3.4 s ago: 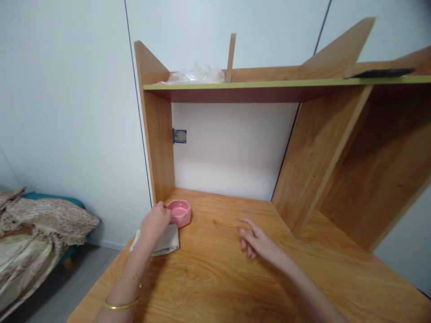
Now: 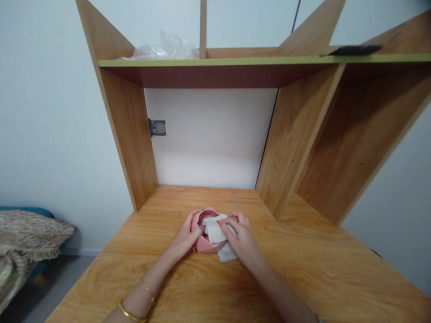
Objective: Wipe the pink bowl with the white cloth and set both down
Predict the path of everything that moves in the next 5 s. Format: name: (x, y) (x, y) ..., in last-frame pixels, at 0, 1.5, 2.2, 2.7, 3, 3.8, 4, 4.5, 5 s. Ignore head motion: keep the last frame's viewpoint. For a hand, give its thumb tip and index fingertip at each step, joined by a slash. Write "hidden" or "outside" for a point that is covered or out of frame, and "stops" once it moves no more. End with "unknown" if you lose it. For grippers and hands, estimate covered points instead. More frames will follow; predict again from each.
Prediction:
pink bowl: (205, 230) (216, 221) (216, 232) (217, 224) (214, 220) (216, 225) (219, 220) (215, 229) (223, 216)
white cloth: (221, 236) (228, 250) (231, 252) (229, 252) (227, 252) (230, 256) stops
left hand: (204, 227)/(204, 211) (227, 245)/(210, 213) (215, 248)/(208, 213) (220, 239)/(204, 207) (221, 237)/(204, 208) (218, 235)/(201, 205) (230, 247)/(208, 209) (215, 245)/(206, 212) (226, 244)/(203, 207)
right hand: (221, 226)/(217, 224) (229, 223)/(238, 206) (228, 226)/(240, 200) (234, 223)/(242, 203) (229, 224)/(240, 205) (234, 224)/(239, 203) (233, 222)/(239, 205) (230, 225)/(236, 200) (234, 223)/(238, 205)

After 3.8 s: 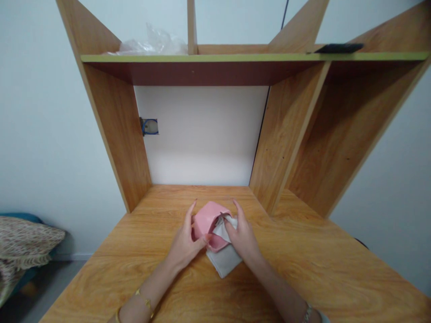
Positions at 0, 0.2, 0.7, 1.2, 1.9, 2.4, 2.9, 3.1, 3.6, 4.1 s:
pink bowl: (209, 223) (212, 218) (209, 227) (217, 214) (211, 218) (213, 223) (212, 230) (212, 219) (212, 225) (210, 230)
left hand: (212, 233)/(195, 204) (223, 244)/(202, 208) (209, 242)/(201, 210) (220, 242)/(197, 206) (213, 238)/(199, 209) (215, 245)/(204, 210) (210, 242)/(201, 207) (214, 236)/(195, 204) (213, 242)/(201, 207) (211, 238)/(200, 206)
right hand: (228, 221)/(233, 200) (228, 220)/(233, 202) (224, 223)/(230, 198) (228, 220)/(232, 202) (219, 223)/(233, 203) unknown

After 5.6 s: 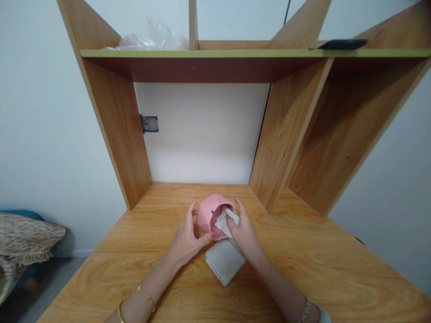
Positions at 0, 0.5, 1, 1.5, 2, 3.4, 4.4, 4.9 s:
pink bowl: (213, 216) (210, 217) (210, 229) (211, 220) (208, 218) (208, 223) (211, 217) (210, 225)
left hand: (214, 234)/(196, 201) (216, 236)/(200, 206) (208, 239)/(202, 207) (209, 228)/(196, 202) (212, 233)/(199, 204) (210, 237)/(201, 205) (219, 236)/(199, 203) (208, 240)/(203, 206)
right hand: (230, 219)/(234, 199) (222, 220)/(234, 199) (223, 223)/(227, 197) (228, 222)/(232, 198) (221, 222)/(231, 200) (222, 222)/(232, 199) stops

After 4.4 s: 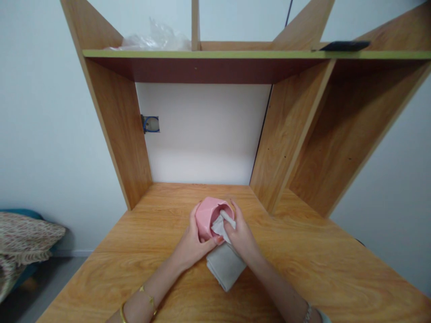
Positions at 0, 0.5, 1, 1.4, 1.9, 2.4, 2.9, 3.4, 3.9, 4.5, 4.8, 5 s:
pink bowl: (211, 218) (211, 226) (204, 221) (198, 212) (199, 210) (227, 210) (256, 210) stops
white cloth: (226, 257) (227, 260) (230, 251) (231, 250) (204, 268) (204, 268) (205, 265) (205, 264) (205, 263) (219, 258) (219, 255) (215, 255)
left hand: (220, 237)/(200, 204) (209, 241)/(204, 207) (196, 218)/(194, 206) (189, 210)/(189, 206) (193, 211)/(189, 203) (208, 222)/(199, 203) (200, 223)/(206, 218) (192, 230)/(204, 219) (196, 223)/(199, 219) (217, 250)/(228, 248) (217, 257)/(229, 244) (207, 246)/(223, 240)
right hand: (228, 223)/(231, 200) (226, 222)/(234, 197) (227, 215)/(237, 198) (230, 221)/(239, 209) (223, 212)/(218, 205) (241, 210)/(232, 206) (268, 208)/(266, 201) (269, 208)/(268, 202) (244, 204)/(242, 201) (244, 217)/(243, 214) (245, 215)/(245, 214) (233, 217)/(235, 215)

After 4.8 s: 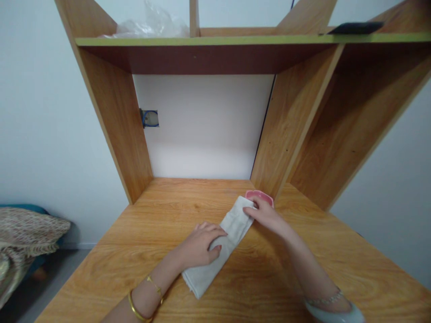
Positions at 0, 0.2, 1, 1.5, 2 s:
white cloth: (220, 247) (215, 246) (201, 257) (210, 258) (259, 236)
left hand: (217, 249)/(229, 237) (207, 238)/(224, 233) (193, 224)/(203, 220) stops
right hand: (246, 209)/(245, 208) (234, 210)/(235, 208) (189, 276)/(193, 270) (219, 273)/(209, 249) (267, 244)/(261, 230)

